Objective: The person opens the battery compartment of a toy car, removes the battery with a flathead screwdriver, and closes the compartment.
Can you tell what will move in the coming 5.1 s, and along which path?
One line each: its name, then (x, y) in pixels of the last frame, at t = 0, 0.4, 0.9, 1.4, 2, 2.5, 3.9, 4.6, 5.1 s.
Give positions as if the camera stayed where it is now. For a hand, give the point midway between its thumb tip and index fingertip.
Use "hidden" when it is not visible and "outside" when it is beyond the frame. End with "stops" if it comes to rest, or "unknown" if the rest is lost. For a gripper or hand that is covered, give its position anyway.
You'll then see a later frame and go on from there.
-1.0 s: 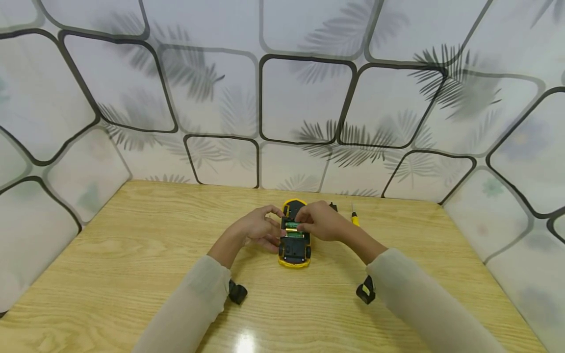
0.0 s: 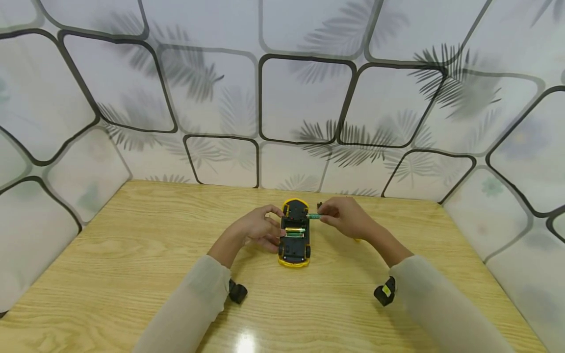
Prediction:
green battery: (314, 217) (324, 219) (327, 223) (327, 222) hidden hidden hidden hidden hidden
right hand: (318, 217) (328, 219) (332, 223) (332, 221) (320, 219) (301, 224) (291, 234) (292, 233) (296, 230)

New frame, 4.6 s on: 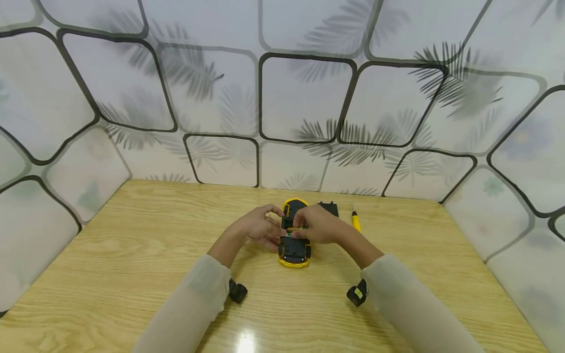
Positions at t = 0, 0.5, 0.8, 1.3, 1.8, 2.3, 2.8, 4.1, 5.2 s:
gold battery: (294, 229) (294, 229) (300, 226) (313, 222) (325, 222) (327, 229) (326, 229) hidden hidden
right hand: (292, 233) (296, 230) (301, 227) (314, 221) (327, 222) (327, 228) (328, 229) (311, 223) (291, 237)

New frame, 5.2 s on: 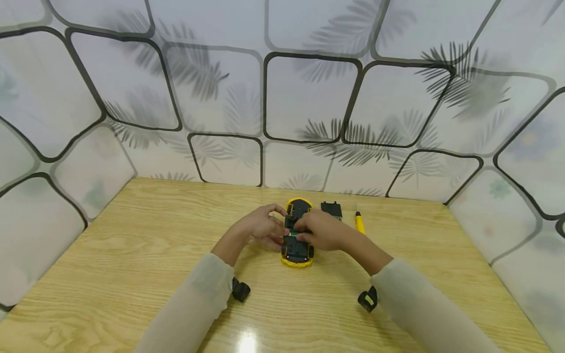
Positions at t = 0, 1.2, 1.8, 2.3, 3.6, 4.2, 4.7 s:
green battery: (294, 233) (301, 229) (330, 228) (335, 234) (333, 240) stops
right hand: (294, 237) (302, 230) (324, 228) (333, 235) (332, 235) (334, 209) (335, 198)

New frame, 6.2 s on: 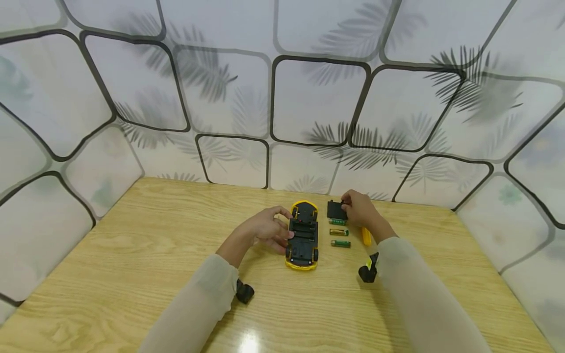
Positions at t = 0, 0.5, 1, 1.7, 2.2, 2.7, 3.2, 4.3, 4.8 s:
black battery cover: (337, 210) (339, 208) (339, 202) (333, 206) (321, 215) (310, 224) (305, 228) stops
right hand: (342, 202) (344, 200) (347, 196) (340, 199) (326, 207) (317, 214) (312, 218) stops

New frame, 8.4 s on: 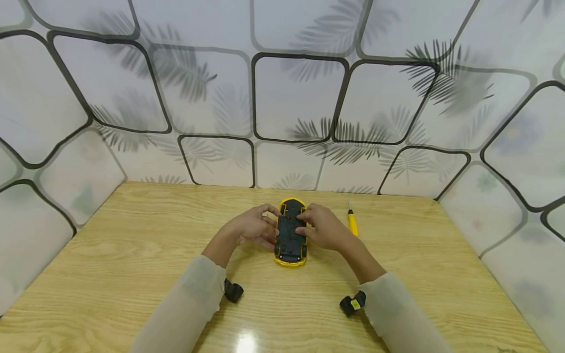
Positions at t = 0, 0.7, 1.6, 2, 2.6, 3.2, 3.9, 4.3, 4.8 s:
left hand: (279, 224) (279, 224) (279, 222) (278, 220) (279, 216) (280, 213) (288, 216) stops

